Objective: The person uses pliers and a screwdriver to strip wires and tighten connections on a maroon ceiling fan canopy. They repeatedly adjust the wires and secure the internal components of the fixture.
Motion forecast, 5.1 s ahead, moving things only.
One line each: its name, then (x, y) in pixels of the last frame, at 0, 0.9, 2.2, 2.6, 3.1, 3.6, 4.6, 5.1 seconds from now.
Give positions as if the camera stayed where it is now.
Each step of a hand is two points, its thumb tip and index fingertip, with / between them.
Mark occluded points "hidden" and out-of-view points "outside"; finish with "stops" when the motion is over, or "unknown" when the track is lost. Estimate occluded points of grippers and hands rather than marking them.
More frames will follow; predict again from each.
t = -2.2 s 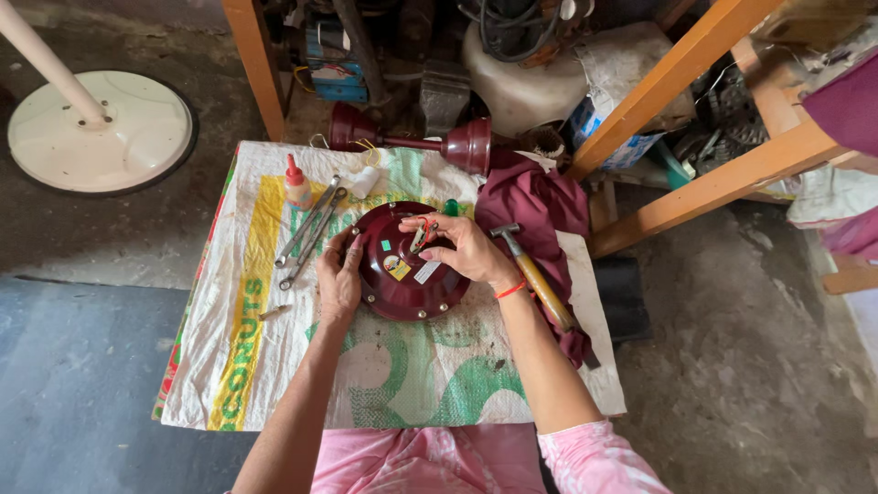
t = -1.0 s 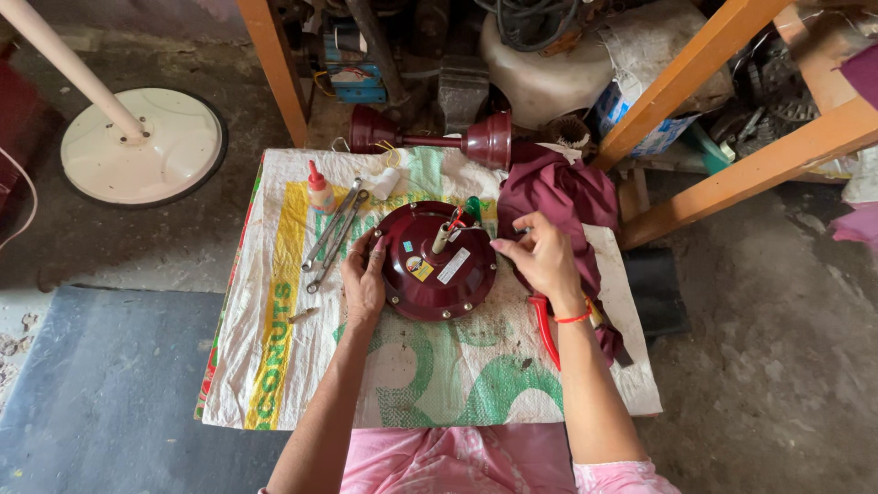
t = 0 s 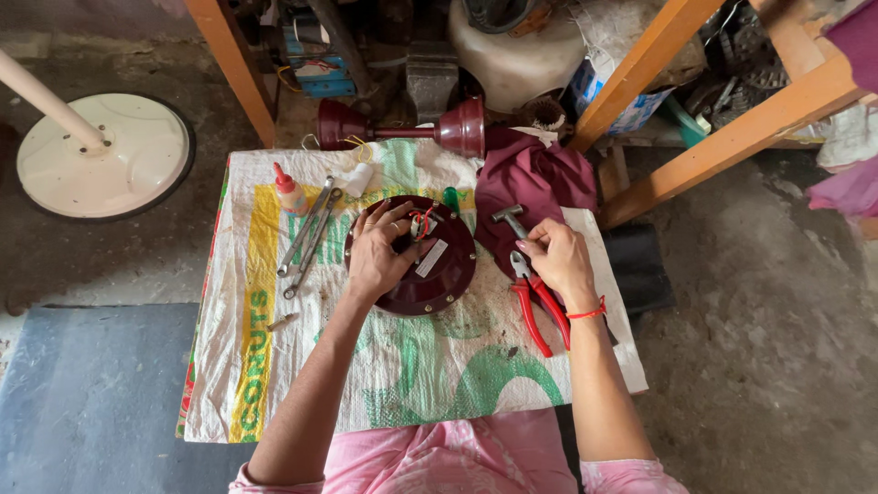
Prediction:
green-handled screwdriver: (453, 204) (512, 225) (497, 219) (505, 215) (495, 217) (497, 218) (501, 217) (529, 205)
left hand: (435, 249)/(417, 232) (453, 265)/(411, 209) (446, 234)/(424, 202) (450, 236)/(404, 220) (448, 236)/(412, 205) (451, 241)/(411, 204) (450, 238)/(406, 204) (430, 245)/(361, 228)
right hand: (522, 246)/(534, 243) (525, 174)/(526, 178) (529, 153)/(512, 188) (520, 177)/(504, 184) (529, 166)/(507, 204) (545, 166)/(514, 196) (558, 160)/(526, 186) (586, 146)/(565, 165)

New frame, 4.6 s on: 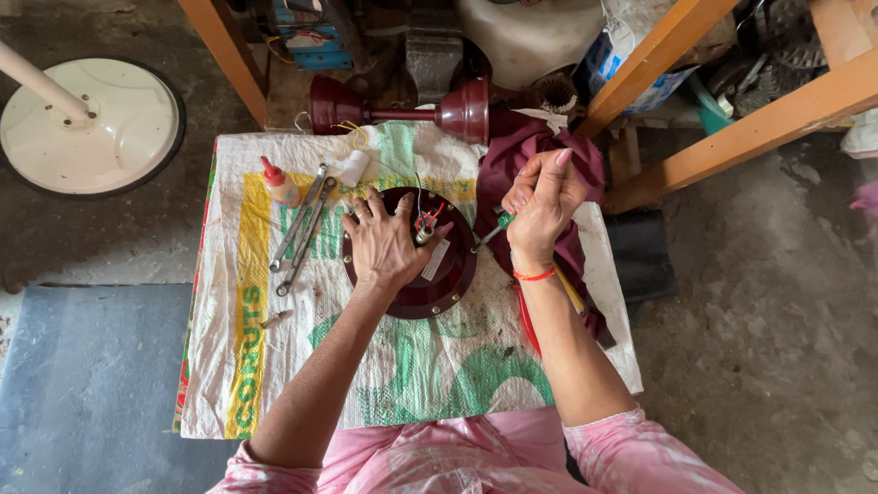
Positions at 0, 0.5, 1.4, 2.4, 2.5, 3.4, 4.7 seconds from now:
green-handled screwdriver: (503, 221) (533, 203) (507, 243) (499, 224) (499, 221) (505, 231) (506, 226)
left hand: (450, 229)/(403, 191) (428, 235)/(356, 215) (442, 220)/(392, 186) (431, 218)/(382, 191) (430, 219)/(382, 192) (439, 232)/(388, 188) (439, 236)/(386, 190)
right hand: (570, 154)/(533, 180) (602, 140)/(577, 159) (547, 171)/(521, 198) (512, 160)/(497, 182) (493, 171)/(489, 180) (545, 164)/(522, 189) (555, 154)/(531, 178)

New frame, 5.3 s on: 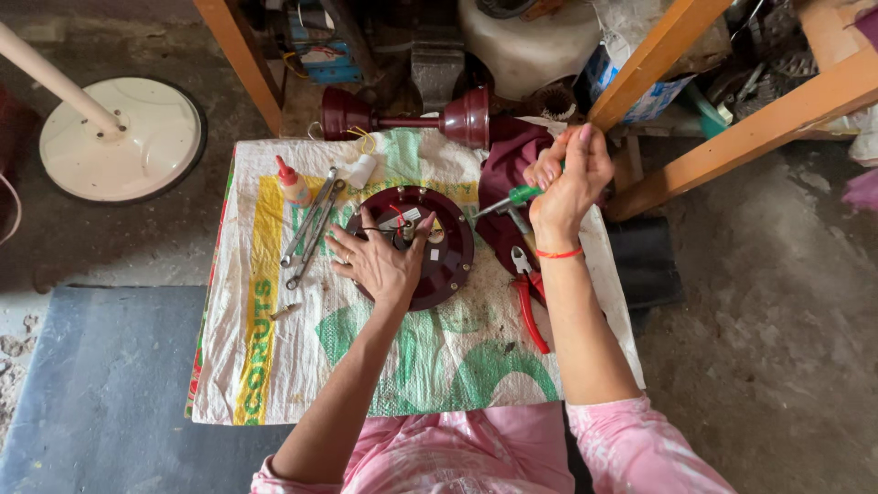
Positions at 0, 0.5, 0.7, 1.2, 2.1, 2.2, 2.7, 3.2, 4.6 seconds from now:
green-handled screwdriver: (517, 196) (520, 222) (505, 229) (489, 218) (487, 216) (487, 216) (486, 223) (486, 218) (485, 228)
left hand: (429, 228)/(358, 213) (432, 284)/(356, 243) (442, 256)/(396, 184) (437, 222)/(379, 192) (437, 223)/(378, 191) (437, 223)/(379, 191) (438, 223)/(380, 191) (438, 224)/(381, 192) (422, 241)/(388, 190)
right hand: (592, 126)/(566, 145) (595, 144)/(568, 169) (556, 147)/(533, 173) (521, 145)/(505, 172) (518, 142)/(501, 168) (519, 142)/(501, 169) (519, 150)/(501, 176) (513, 146)/(495, 173) (508, 167)/(496, 181)

